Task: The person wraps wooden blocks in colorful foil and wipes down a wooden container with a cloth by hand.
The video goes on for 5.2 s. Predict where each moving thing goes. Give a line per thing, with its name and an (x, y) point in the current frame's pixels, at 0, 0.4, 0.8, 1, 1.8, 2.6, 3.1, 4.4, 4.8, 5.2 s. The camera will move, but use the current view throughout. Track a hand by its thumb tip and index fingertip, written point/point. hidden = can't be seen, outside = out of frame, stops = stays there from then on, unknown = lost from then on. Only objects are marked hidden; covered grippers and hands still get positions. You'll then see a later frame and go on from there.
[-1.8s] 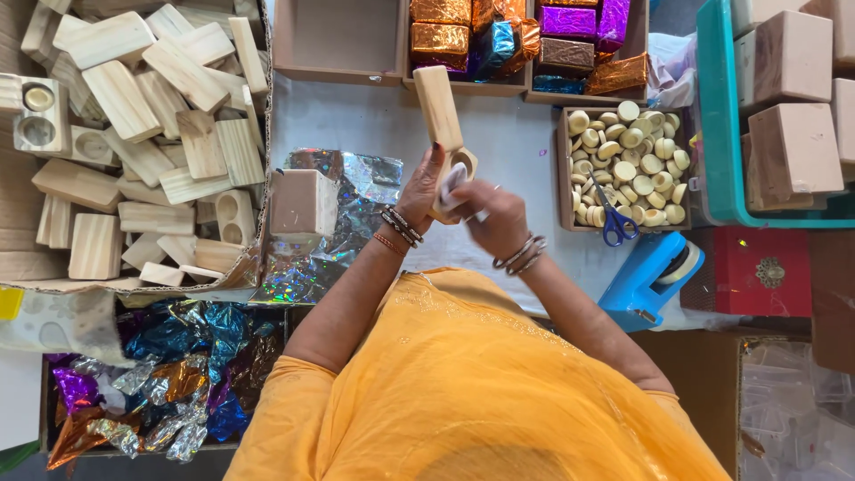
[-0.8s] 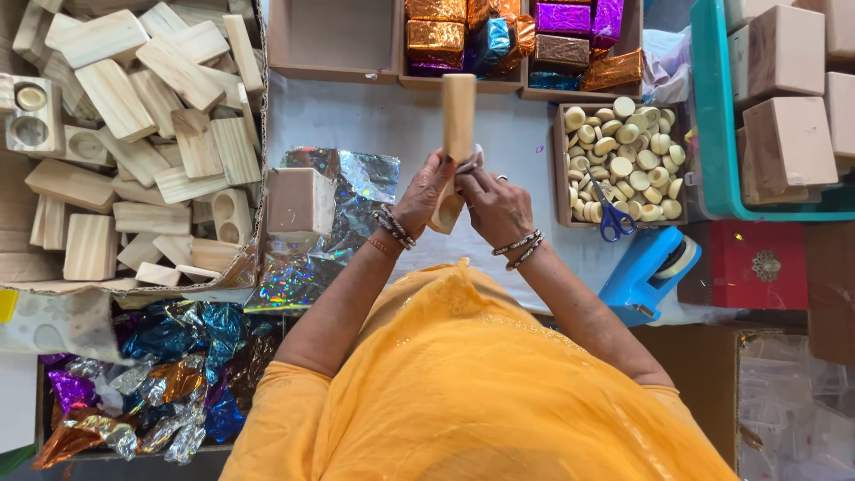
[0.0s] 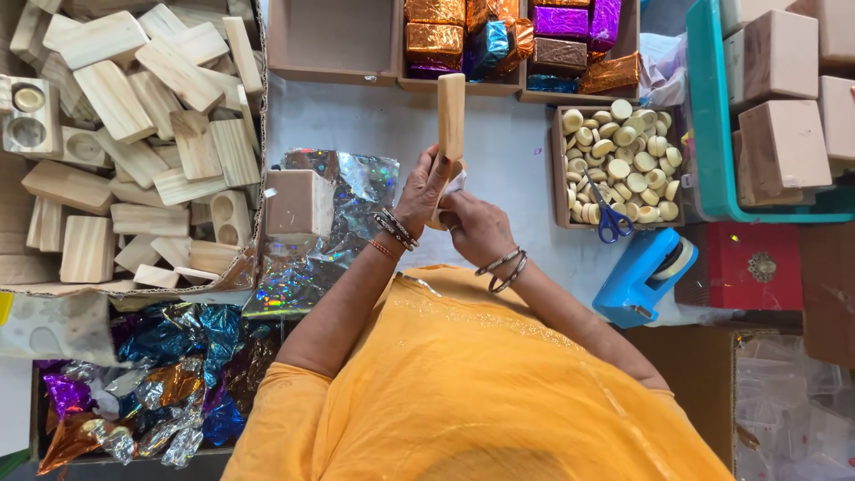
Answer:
hinged wooden container with two round wells: (449, 168) (451, 170) (462, 176) (461, 176) (459, 171) (462, 174) (465, 173) (461, 174) (467, 182) (460, 184)
small white cloth: (454, 184) (472, 172) (483, 181) (469, 195) (456, 202) (482, 164) hidden (471, 178) (472, 212) (484, 215)
left hand: (446, 159)/(450, 143) (443, 157)/(458, 148) (462, 174)/(462, 156) (457, 169)/(463, 154) (451, 161)/(465, 151) (453, 162)/(468, 154) (464, 172)/(466, 152) (448, 163)/(467, 161) (465, 178)/(470, 160) (459, 175)/(466, 160)
right hand: (448, 217)/(443, 207) (475, 187)/(470, 178) (465, 196)/(465, 189) (474, 190)/(465, 193) (454, 220)/(452, 221) (477, 185)/(485, 171) (470, 193)/(468, 180) (476, 192)/(473, 178) (474, 200)/(470, 197) (476, 200)/(470, 189)

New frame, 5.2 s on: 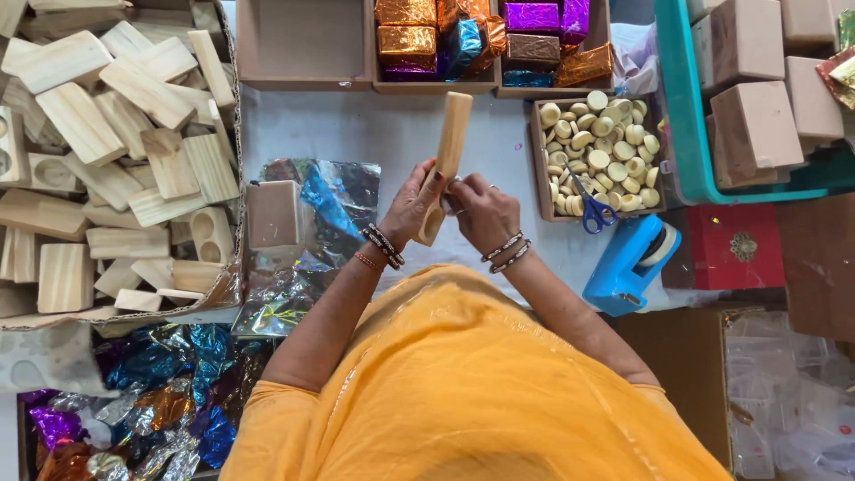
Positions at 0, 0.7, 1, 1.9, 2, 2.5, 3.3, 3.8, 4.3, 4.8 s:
hinged wooden container with two round wells: (441, 184) (417, 192) (394, 190) (388, 191) (394, 191) (391, 186) (387, 178) (374, 180) (322, 208) (351, 191)
small white cloth: (470, 213) (491, 214) (476, 203) stops
small round wooden cup: hidden hidden hidden hidden hidden hidden (425, 209) (378, 211) (331, 235) (357, 220)
left hand: (438, 176)/(445, 160) (402, 172)/(429, 182) (378, 172)/(409, 182) (371, 173)/(400, 182) (377, 170)/(407, 180) (374, 165)/(406, 178) (362, 156)/(405, 163) (345, 161)/(390, 164) (288, 193)/(335, 189) (320, 174)/(364, 175)
right hand: (458, 200)/(450, 189) (497, 206)/(511, 193) (574, 142)/(575, 134) (589, 146)/(588, 125) (584, 148)/(588, 128) (579, 152)/(589, 131) (421, 221)/(423, 199) (440, 180)/(441, 173) (446, 163)/(434, 136) (393, 164)/(402, 149)

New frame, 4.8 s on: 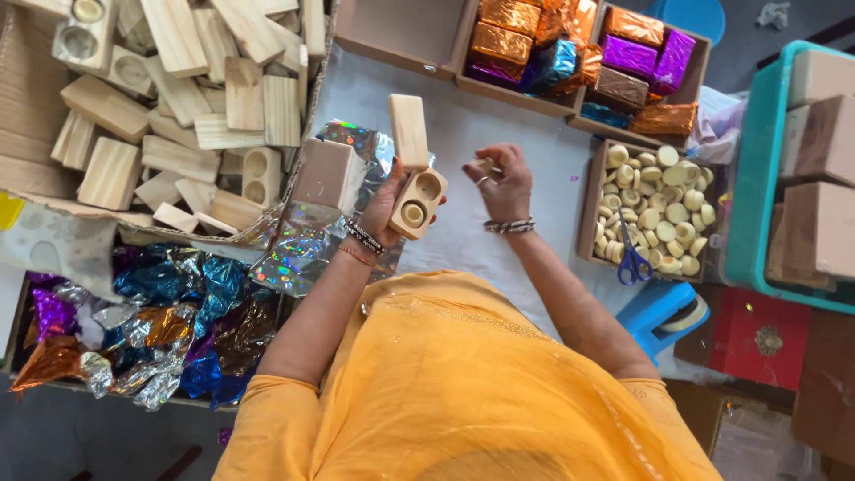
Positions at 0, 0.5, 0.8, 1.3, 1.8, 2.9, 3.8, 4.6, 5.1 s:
hinged wooden container with two round wells: (415, 184) (439, 192) (446, 196) (452, 209) (450, 191) (471, 205) (476, 181) stops
small round wooden cup: (413, 214) (432, 222) (438, 228) (435, 237) hidden hidden hidden hidden hidden
small round wooden cup: (485, 167) (454, 196) (458, 205) (458, 213) hidden hidden hidden hidden hidden
left hand: (393, 160)/(432, 173) (425, 167)/(457, 185) (434, 173)/(466, 191) (435, 180)/(466, 186) (437, 166)/(450, 149) (423, 206)/(429, 202) (402, 235)/(393, 200) (417, 246)/(402, 213) (378, 269)/(370, 247)
right hand: (464, 170)/(476, 158) (459, 208)/(462, 199) (470, 207)/(471, 200) (489, 179)/(490, 154) (455, 209)/(460, 207) (479, 214)/(491, 197) (523, 229)/(526, 209) (507, 228)/(512, 206) (508, 230)/(513, 212)

